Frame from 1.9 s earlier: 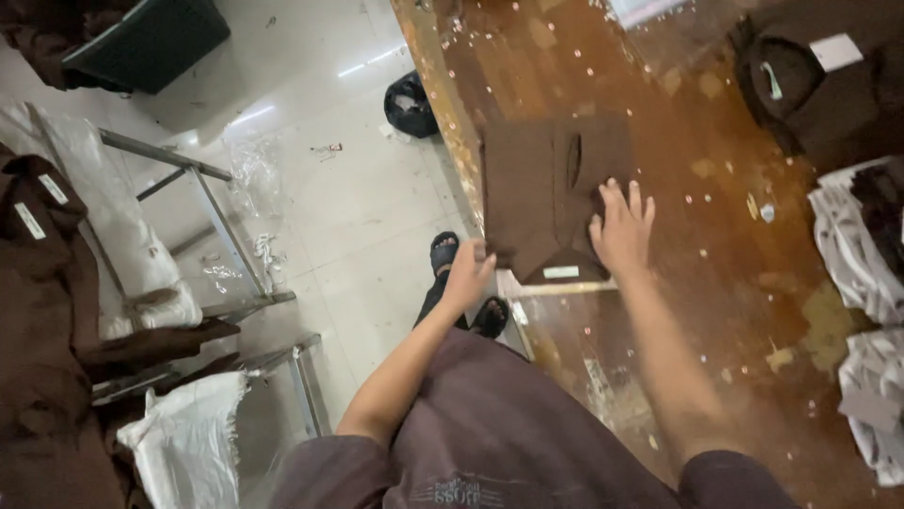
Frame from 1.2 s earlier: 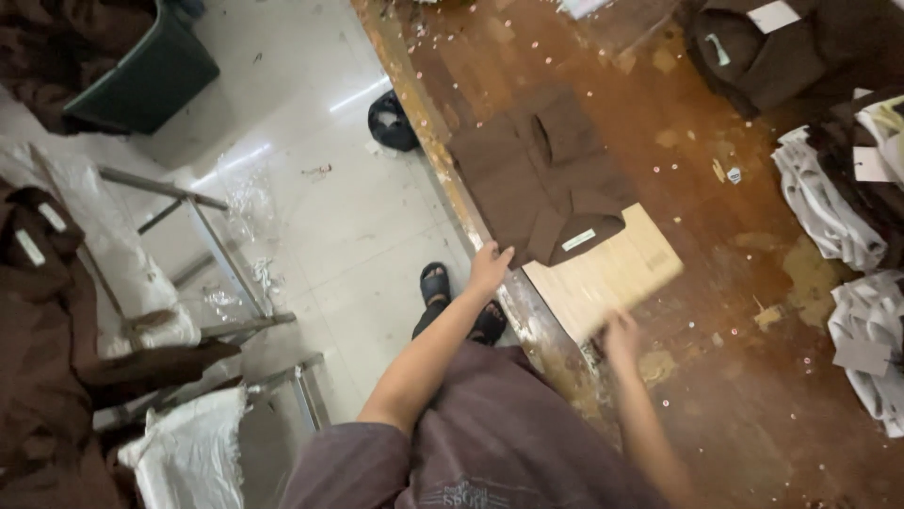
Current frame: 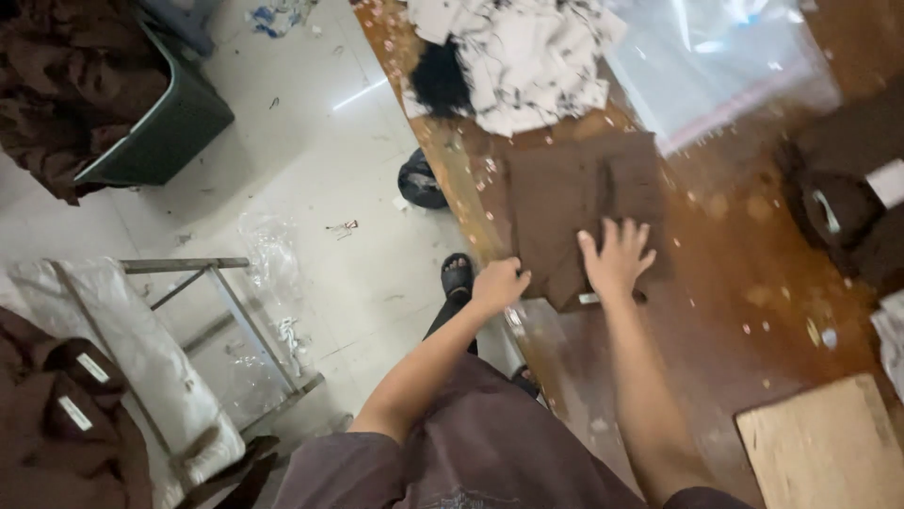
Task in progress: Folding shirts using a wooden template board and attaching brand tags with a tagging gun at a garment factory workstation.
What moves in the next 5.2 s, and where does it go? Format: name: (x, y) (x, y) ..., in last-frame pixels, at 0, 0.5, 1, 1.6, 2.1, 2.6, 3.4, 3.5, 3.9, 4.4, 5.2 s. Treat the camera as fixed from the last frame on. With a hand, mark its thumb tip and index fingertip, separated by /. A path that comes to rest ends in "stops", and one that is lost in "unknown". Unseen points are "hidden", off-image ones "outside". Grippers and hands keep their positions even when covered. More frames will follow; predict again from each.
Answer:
folded brown collared shirt: (582, 219) (581, 191) (597, 212) (577, 252) (577, 252) (577, 252) (577, 252) (577, 252) (577, 252) (577, 252) (580, 261)
white paper brand tag: hidden (484, 72) (532, 146) (579, 342) (592, 399) (671, 330) (665, 336) (664, 337) (658, 348) (659, 320) (654, 333)
left hand: (526, 272)/(517, 278) (521, 252)/(510, 264) (532, 277)/(522, 281) (575, 355)/(566, 327) (591, 399)/(590, 393) (595, 345)/(597, 332) (560, 338)/(551, 335) (557, 339)/(551, 338) (411, 350)/(393, 346) (594, 327)/(599, 318) (601, 326)/(596, 325)
right hand: (583, 234)/(606, 222) (478, 87)/(489, 90) (528, 166)/(550, 142) (567, 355)/(568, 346) (712, 375)/(713, 383) (628, 336)/(635, 321) (621, 342)/(617, 342) (617, 346)/(613, 344) (603, 337)/(596, 336) (624, 317)/(620, 317) (611, 322)/(604, 321)

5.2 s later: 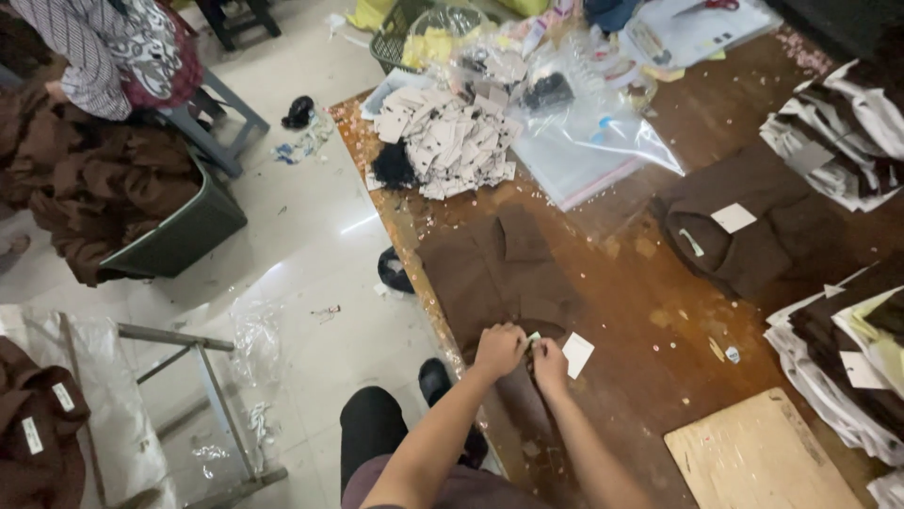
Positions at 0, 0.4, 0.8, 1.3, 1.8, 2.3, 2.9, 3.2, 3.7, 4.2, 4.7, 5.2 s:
folded brown collared shirt: (497, 283) (506, 311) (513, 328) (513, 323) (515, 329) (518, 325) (516, 328) (515, 330) (515, 324) (514, 323) (512, 326) (509, 314)
white paper brand tag: (576, 353) (574, 373) (576, 414) (582, 406) (565, 409) (549, 412) (534, 420) (531, 420) (532, 420) (529, 418) (534, 414) (526, 358)
left hand: (523, 341)/(520, 343) (531, 377)/(532, 382) (534, 396)/(538, 397) (521, 361)/(521, 367) (517, 353)/(515, 335) (542, 395)/(556, 372) (540, 396)/(557, 375) (540, 398)/(557, 379) (544, 398)/(555, 380) (546, 399)/(550, 380) (517, 392)/(520, 385) (496, 388)/(505, 373)
right hand: (538, 344)/(534, 347) (534, 381)/(532, 397) (535, 408)/(532, 400) (547, 410)/(547, 398) (575, 405)/(567, 389) (559, 406)/(561, 412) (549, 395)/(541, 401) (547, 396)/(540, 403) (545, 398)/(540, 398) (540, 401)/(538, 399) (526, 407)/(557, 400) (535, 345)/(522, 314)

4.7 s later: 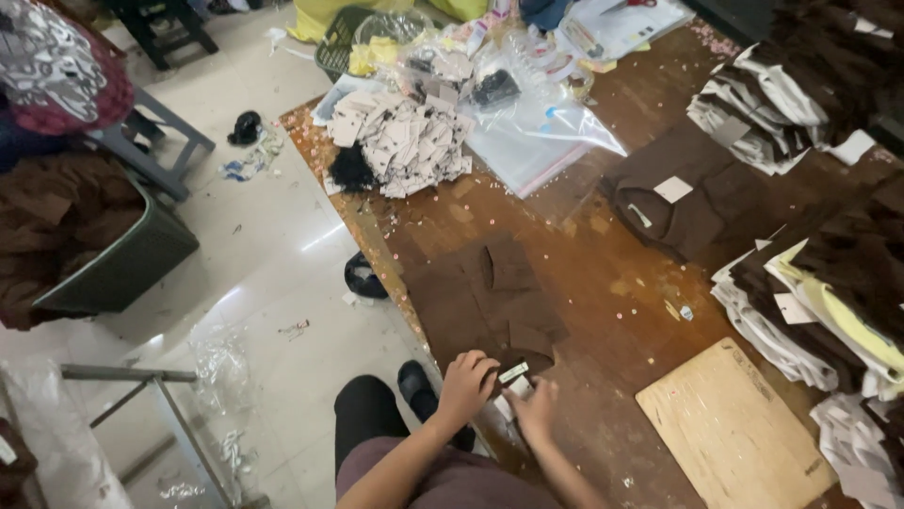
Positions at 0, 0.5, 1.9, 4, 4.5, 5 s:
folded brown collared shirt: (483, 311) (479, 299) (521, 243) outside outside outside
white paper brand tag: (513, 396) (499, 340) (518, 267) outside outside outside
left hand: (494, 373)/(496, 366) (474, 374)/(480, 358) (478, 301)/(483, 276) outside outside (756, 322)/(765, 358)
right hand: (504, 390)/(532, 380) (506, 326)/(491, 297) (529, 279)/(543, 273) outside outside outside

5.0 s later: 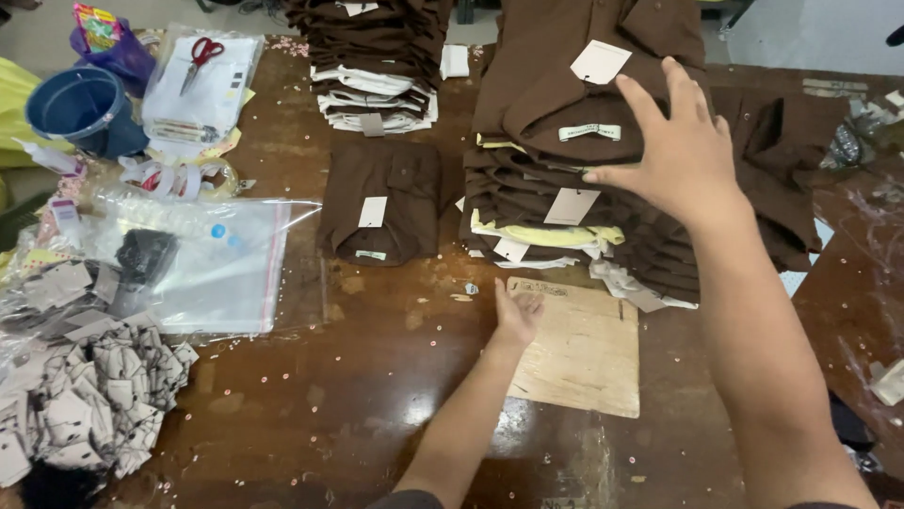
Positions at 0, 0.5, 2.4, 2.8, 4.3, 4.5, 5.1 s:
folded brown collared shirt: (600, 64) (595, 63) outside outside outside outside hidden
stack of folded brown, yellow and white shirts: (558, 195) (564, 203) (527, 59) (532, 57) (519, 69) stops
left hand: (493, 280)/(524, 290) (513, 236)/(537, 235) (486, 119)/(515, 124) (492, 117)/(512, 136) (487, 129)/(494, 145) (486, 197)/(488, 198) (434, 385)/(434, 372)
right hand: (591, 176)/(627, 82) (598, 163)/(618, 82) outside outside unknown

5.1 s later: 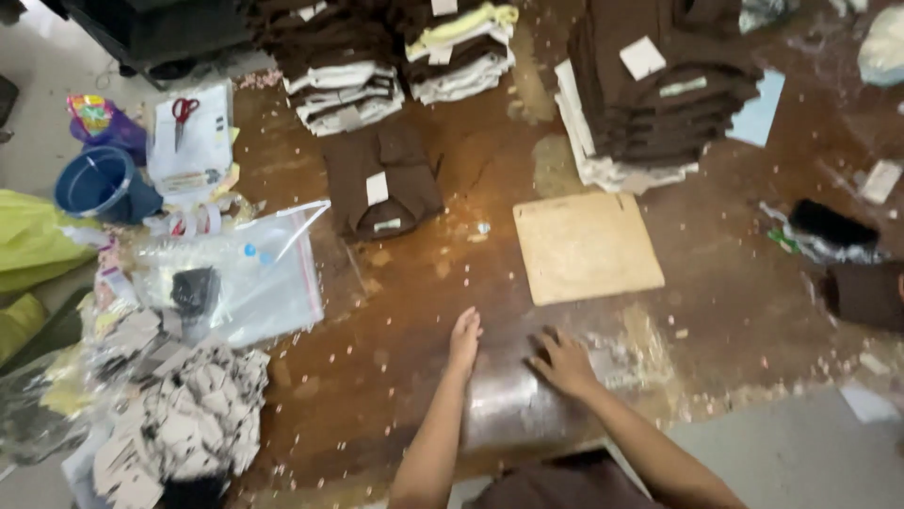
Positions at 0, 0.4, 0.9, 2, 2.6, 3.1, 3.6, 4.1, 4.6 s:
loose brown long-sleeved shirt: hidden hidden hidden outside outside outside outside (540, 486) (755, 431)
left hand: (477, 316)/(474, 309) (494, 339)/(490, 331) (510, 358)/(501, 350) outside outside outside outside outside (606, 463)/(604, 459)
right hand: (529, 358)/(534, 334) (532, 374)/(536, 349) (539, 395)/(532, 367) outside outside outside outside outside outside

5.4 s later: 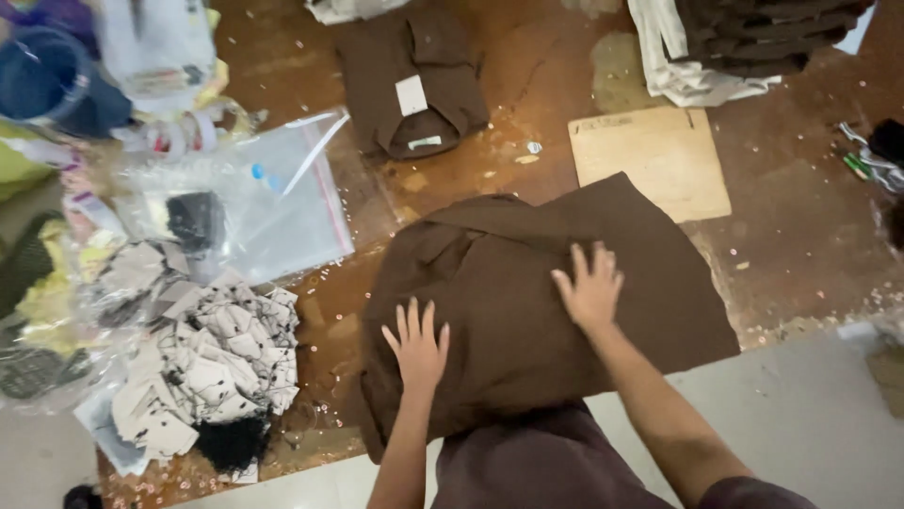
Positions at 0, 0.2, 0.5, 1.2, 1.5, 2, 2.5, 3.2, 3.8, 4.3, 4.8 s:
wooden template board: (650, 163) (650, 163) (650, 163) (650, 163) (650, 163) (650, 162) (843, 205) (576, 294) (406, 352) stops
loose brown long-sleeved shirt: (537, 311) (534, 322) (528, 307) (534, 307) (535, 301) (539, 285) (539, 285) (539, 285) (539, 285) (539, 285) (562, 358)
left hand: (446, 333)/(433, 310) (443, 297)/(427, 271) (453, 257)/(443, 236) (422, 167)/(379, 147) (465, 247)/(446, 227) (597, 238)/(594, 209) (474, 346)/(459, 328) (406, 422)/(392, 402) (360, 421)/(340, 409) (428, 451)/(400, 440) (425, 498)/(399, 480)
right hand: (553, 278)/(570, 252) (587, 259)/(606, 231) (588, 223)/(601, 190) (594, 219)/(611, 188) (616, 199)/(630, 179) (709, 176)/(746, 182) outside (628, 350)/(643, 350) (493, 407)/(499, 379) (611, 405)/(595, 395) (673, 434)/(680, 422)

